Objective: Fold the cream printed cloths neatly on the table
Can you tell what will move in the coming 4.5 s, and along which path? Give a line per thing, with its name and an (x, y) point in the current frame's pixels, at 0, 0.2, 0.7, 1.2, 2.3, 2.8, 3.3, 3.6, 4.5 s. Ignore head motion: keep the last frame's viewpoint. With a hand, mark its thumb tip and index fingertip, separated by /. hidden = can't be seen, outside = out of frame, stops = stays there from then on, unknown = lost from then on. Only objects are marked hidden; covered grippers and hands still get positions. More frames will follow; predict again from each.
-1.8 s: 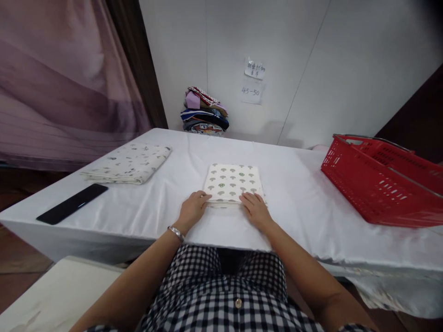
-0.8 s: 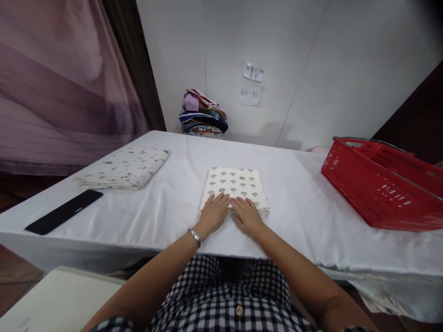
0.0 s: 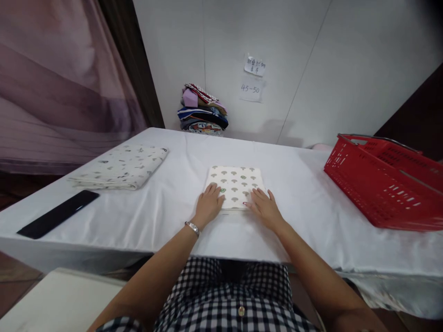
cream cloth with green tree print: (235, 185) (235, 185) (235, 185) (235, 185) (235, 185) (239, 193) (238, 190) (238, 191) (240, 194)
left hand: (223, 196)/(222, 189) (222, 197)/(222, 189) (224, 195)/(223, 188) (227, 185)/(224, 177) (227, 185)/(223, 177) (224, 186)/(215, 178) (218, 169)/(214, 165) (204, 178)/(205, 179) (228, 217)/(227, 221)
right hand: (247, 204)/(246, 196) (224, 201)/(223, 191) (241, 191)/(242, 182) (233, 186)/(235, 179) (237, 171)/(241, 170) (249, 181)/(254, 176) (260, 186)/(265, 190) (263, 187)/(265, 190) (241, 223)/(237, 214)

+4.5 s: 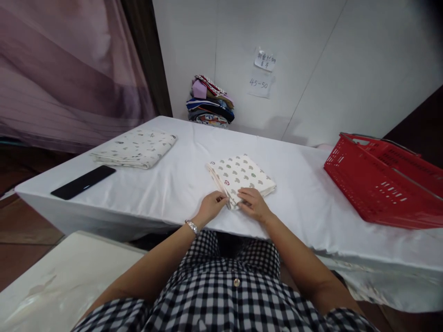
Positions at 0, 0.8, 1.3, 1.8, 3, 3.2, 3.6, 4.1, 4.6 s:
left hand: (228, 198)/(226, 201) (232, 202)/(232, 206) (231, 204)/(234, 207) (227, 198)/(229, 201) (230, 195)/(228, 201) (226, 188)/(222, 196) (220, 172)/(217, 179) (216, 170)/(214, 175) (235, 180)/(233, 171)
right hand: (239, 204)/(236, 196) (237, 204)/(232, 199) (235, 205)/(231, 198) (240, 199)/(235, 196) (238, 203)/(230, 196) (238, 204)/(230, 197) (238, 206)/(230, 198) (234, 207)/(230, 204) (233, 207)/(230, 203)

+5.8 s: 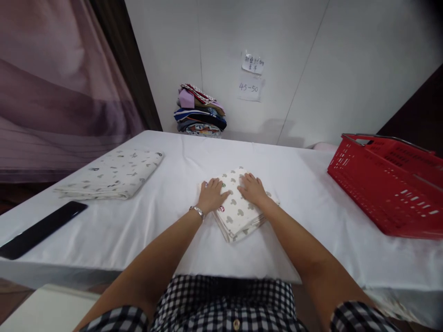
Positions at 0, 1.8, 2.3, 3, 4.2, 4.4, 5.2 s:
right hand: (239, 187)/(240, 178) (263, 197)/(261, 189) (256, 223)/(258, 210) (243, 230)/(239, 218) (244, 226)/(241, 225) (244, 228)/(240, 224) (245, 222)/(242, 225)

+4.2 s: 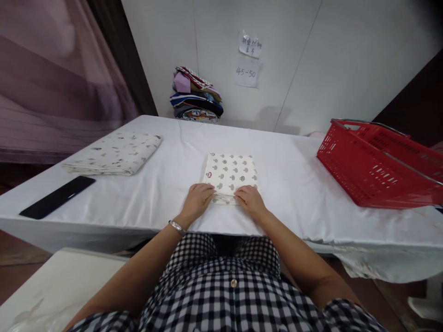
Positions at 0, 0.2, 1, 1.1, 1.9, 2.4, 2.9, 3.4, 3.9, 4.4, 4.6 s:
left hand: (215, 194)/(217, 193) (217, 197)/(219, 192) (220, 192)/(221, 194) (220, 191)/(221, 194) (219, 195)/(220, 195) (220, 194)/(218, 196) (220, 198)/(220, 194) (220, 197)/(220, 195) (225, 199)/(227, 195) (221, 195)/(219, 198) (219, 187)/(215, 192)

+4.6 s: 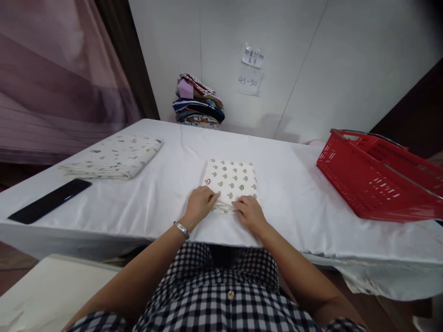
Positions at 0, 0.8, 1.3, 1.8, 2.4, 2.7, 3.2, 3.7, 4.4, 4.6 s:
cream cloth with green tree print: (230, 184) (230, 178) (230, 173) stops
left hand: (218, 195)/(214, 200) (212, 181)/(212, 176) (219, 183)/(218, 175) (224, 189)/(227, 186) (224, 190)/(226, 187) (223, 189)/(226, 188) (218, 193)/(222, 188) (219, 191)/(224, 188) stops
right hand: (236, 210)/(231, 205) (246, 189)/(248, 181) (239, 188)/(235, 183) (235, 191)/(231, 188) (234, 191)/(231, 189) (235, 190)/(232, 191) (236, 195)/(233, 191) stops

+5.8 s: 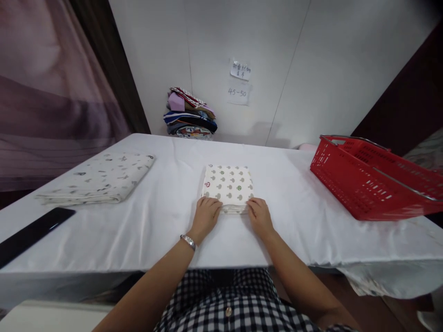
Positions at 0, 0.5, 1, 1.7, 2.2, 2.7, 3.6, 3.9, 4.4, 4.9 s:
left hand: (219, 207)/(224, 205) (205, 191)/(201, 188) (206, 193)/(202, 189) (208, 195)/(203, 196) (208, 194)/(203, 195) (218, 204)/(214, 205) (215, 200)/(214, 201) (215, 200)/(218, 191) (217, 198)/(220, 198) (205, 198)/(208, 198)
right hand: (250, 207)/(245, 203) (252, 200)/(252, 195) (246, 198)/(246, 189) (204, 179)/(205, 173) (243, 185)/(243, 179) (260, 190)/(260, 183) (228, 221)/(223, 210) (257, 198)/(259, 189) (261, 195)/(263, 189) (258, 201)/(255, 203)

